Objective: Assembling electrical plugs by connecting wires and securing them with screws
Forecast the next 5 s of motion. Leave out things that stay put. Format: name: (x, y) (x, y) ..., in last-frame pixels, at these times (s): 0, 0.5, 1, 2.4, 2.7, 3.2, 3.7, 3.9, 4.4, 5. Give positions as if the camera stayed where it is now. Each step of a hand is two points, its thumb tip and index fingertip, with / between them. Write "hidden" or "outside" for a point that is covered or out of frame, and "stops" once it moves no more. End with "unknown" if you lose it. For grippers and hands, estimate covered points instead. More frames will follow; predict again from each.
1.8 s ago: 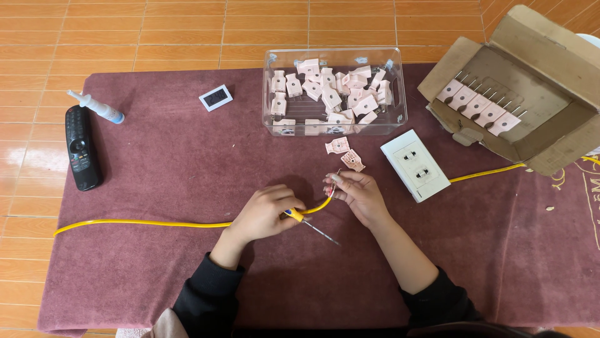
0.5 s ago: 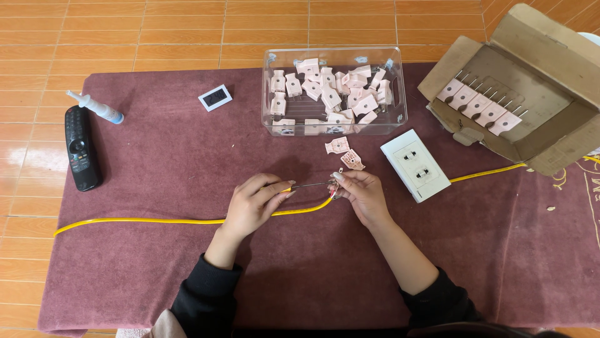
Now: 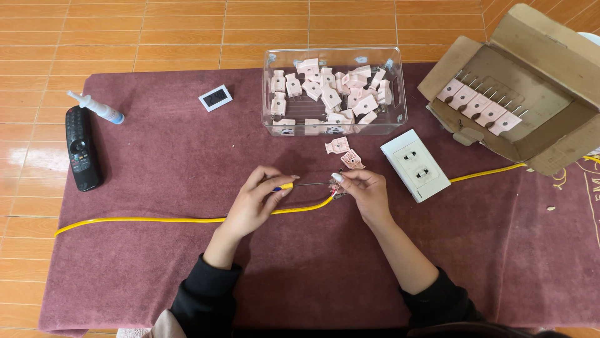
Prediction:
yellow-handled screwdriver: (292, 186) (291, 189) (292, 186) (301, 209) (296, 199) (295, 199) (302, 214) (302, 214) (295, 194) (293, 192)
yellow electrical cable: (197, 221) (197, 220) (196, 220) (197, 218) (197, 218) (190, 209) stops
metal plug pin: (335, 183) (335, 183) (335, 183) (337, 175) (349, 172) (330, 175) (318, 181) (314, 183) (301, 189) (300, 189)
left hand: (287, 190)/(295, 180) (281, 181)/(290, 183) (292, 189)/(293, 173) (300, 205)/(295, 201) (291, 195)/(289, 191) (293, 192)/(302, 183) (299, 201)/(309, 203) (300, 202)/(306, 204) (292, 193)/(296, 190) (290, 191)/(293, 190)
right hand: (339, 178)/(339, 175) (339, 179)/(339, 176) (338, 179)/(337, 176) (342, 173)/(342, 172) (357, 164)/(352, 163) (335, 180)/(335, 173) (317, 209)/(313, 183) (319, 208)/(314, 184) (328, 183)/(333, 156) (330, 179)/(332, 167)

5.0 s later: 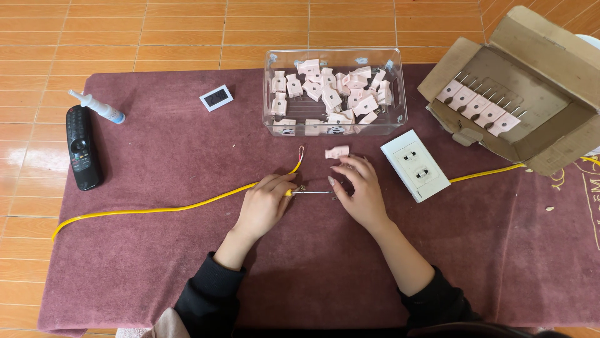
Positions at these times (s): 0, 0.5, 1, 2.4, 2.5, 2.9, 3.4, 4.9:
yellow-handled screwdriver: (293, 192) (293, 192) (294, 193) (297, 201) (298, 201) (298, 195) (300, 202) (304, 208)
pink plug housing half: (351, 169) (350, 175) (350, 179) (323, 205) (322, 206) (316, 208) (315, 214) (315, 224)
metal plug pin: (300, 189) (300, 189) (300, 189) (311, 203) (311, 203) (311, 200) hidden (310, 218)
left hand: (291, 191)/(293, 190) (290, 192)/(293, 191) (292, 191)/(295, 190) (305, 206)/(305, 205) (306, 205)/(306, 204) (306, 204)/(306, 198) (305, 207)/(304, 206) (308, 216)/(309, 209)
right hand: (330, 179)/(332, 168) (336, 181)/(343, 162) (335, 182)/(342, 172) (314, 210)/(316, 215) (315, 211)/(318, 217) (315, 204)/(322, 220) (311, 209)/(318, 224) (313, 226)/(320, 235)

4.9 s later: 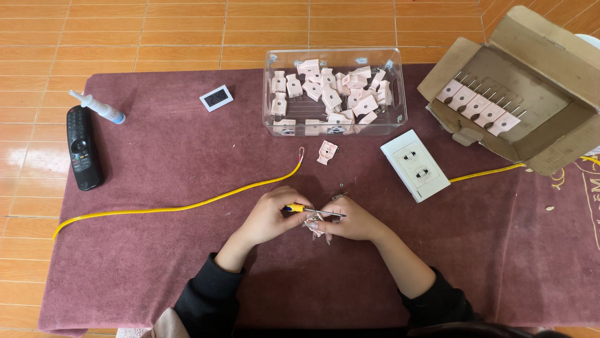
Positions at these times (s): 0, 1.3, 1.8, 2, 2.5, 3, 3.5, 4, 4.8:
yellow-handled screwdriver: (304, 208) (304, 208) (302, 204) (298, 192) (301, 192) (303, 194) (302, 189) stops
pink plug housing half: (315, 224) (316, 225) (318, 220) (329, 190) (347, 174) stops
metal plug pin: (310, 219) (311, 219) (326, 191) (332, 180) (349, 164) (344, 169) stops
left hand: (308, 216)/(309, 210) (308, 215)/(310, 208) (307, 213)/(307, 202) (302, 202)/(301, 184) (298, 199)/(303, 190) (298, 198)/(303, 192) (288, 191)/(296, 181) (300, 198)/(302, 180) (297, 198)/(302, 177)
right hand: (313, 226)/(320, 235) (314, 226)/(317, 234) (315, 222)/(315, 226) (329, 195)/(325, 193) (341, 175)/(340, 169) (339, 181)/(338, 173) (341, 179)/(342, 178) stops

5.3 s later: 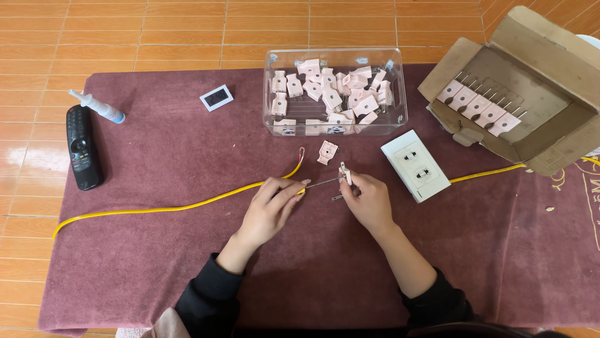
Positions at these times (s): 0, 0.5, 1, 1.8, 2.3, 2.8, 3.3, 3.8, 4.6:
pink plug housing half: (346, 177) (350, 172) (345, 179) (336, 183) (322, 204) (319, 212) (332, 189) (345, 175) (346, 173)
metal plug pin: (343, 169) (351, 161) (346, 166) (340, 169) (314, 191) (327, 183) (340, 176) (355, 166) hidden
metal plug pin: (337, 197) (337, 197) (331, 196) (313, 199) (308, 202) (310, 204) (333, 174) (349, 163) hidden
left hand: (300, 195)/(307, 182) (297, 188)/(295, 175) (297, 196)/(299, 186) (302, 201)/(307, 198) (303, 201)/(306, 201) (306, 206)/(308, 204) (291, 204)/(297, 185) (285, 185)/(289, 173) (297, 196)/(302, 186)
right hand: (341, 177)/(343, 180) (347, 172)/(346, 174) (342, 173)/(337, 180) (336, 180)/(327, 181) (323, 196)/(317, 206) (315, 212)/(318, 221) (330, 185)/(326, 184) (341, 176)/(343, 170) (342, 177)/(345, 168)

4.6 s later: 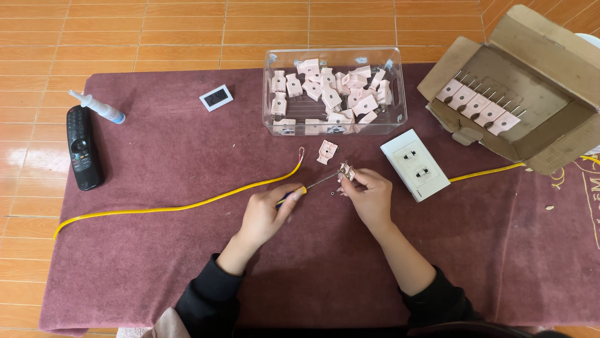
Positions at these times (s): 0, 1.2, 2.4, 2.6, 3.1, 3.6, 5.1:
yellow-handled screwdriver: (306, 189) (309, 185) (300, 190) (295, 169) (299, 190) (292, 180) (302, 172)
pink plug housing half: (346, 173) (343, 176) (343, 174) (344, 173) (343, 173) (337, 182) (327, 198)
pink plug cover half: (327, 152) (327, 152) (327, 152) (327, 152) (331, 173) (325, 180) (312, 196)
metal plug pin: hidden hidden (352, 163) (354, 161) (352, 161) (343, 169) (331, 184)
metal plug pin: hidden hidden (345, 160) (347, 158) (346, 158) (337, 168) (325, 183)
left hand: (297, 195)/(303, 186) (304, 198)/(307, 186) (295, 190)/(300, 186) (283, 180)/(287, 173) (291, 193)/(300, 187) (288, 190)/(294, 182) (312, 215)/(316, 187)
right hand: (342, 177)/(345, 167) (338, 181)/(341, 170) (338, 170)/(338, 165) (340, 168)/(339, 165) (339, 171)/(337, 168) (333, 182)/(335, 176) (324, 200)/(322, 194)

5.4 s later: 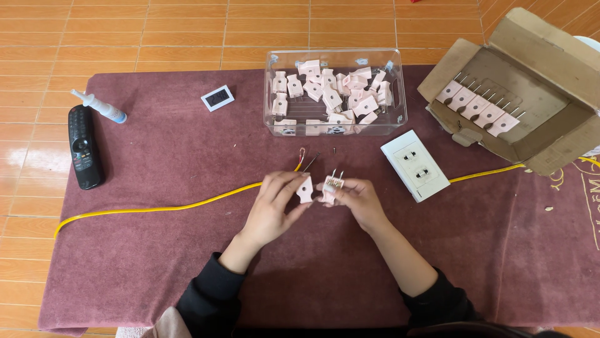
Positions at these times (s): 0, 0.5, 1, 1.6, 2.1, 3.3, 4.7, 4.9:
yellow-handled screwdriver: (305, 170) (305, 170) (305, 170) (305, 170) (305, 170) (299, 178) (273, 186) (275, 188)
pink plug housing half: (332, 189) (329, 186) (329, 186) (318, 200) (319, 202) (366, 156) (339, 168) (339, 168)
pink plug cover half: (305, 190) (307, 191) (307, 193) (314, 199) (319, 199) (366, 154) (339, 167) (339, 167)
metal plug pin: (340, 176) (337, 172) (336, 173) (321, 183) (323, 185) (376, 141) (340, 152) (340, 152)
metal plug pin: (334, 174) (329, 170) (329, 171) (313, 182) (315, 185) (369, 139) (333, 153) (333, 153)
left hand: (310, 202)/(308, 176) (310, 205)/(307, 177) (310, 206)/(308, 179) (315, 212)/(316, 190) (310, 206)/(307, 176) (289, 199)/(297, 183) (284, 186)/(281, 180) (287, 188)/(283, 182)
right hand: (328, 189)/(324, 183) (331, 184)/(324, 180) (331, 185)/(324, 179) (316, 212)/(313, 191) (317, 204)/(310, 199) (369, 157)/(358, 156) (343, 169)/(332, 167) (343, 169)/(331, 166)

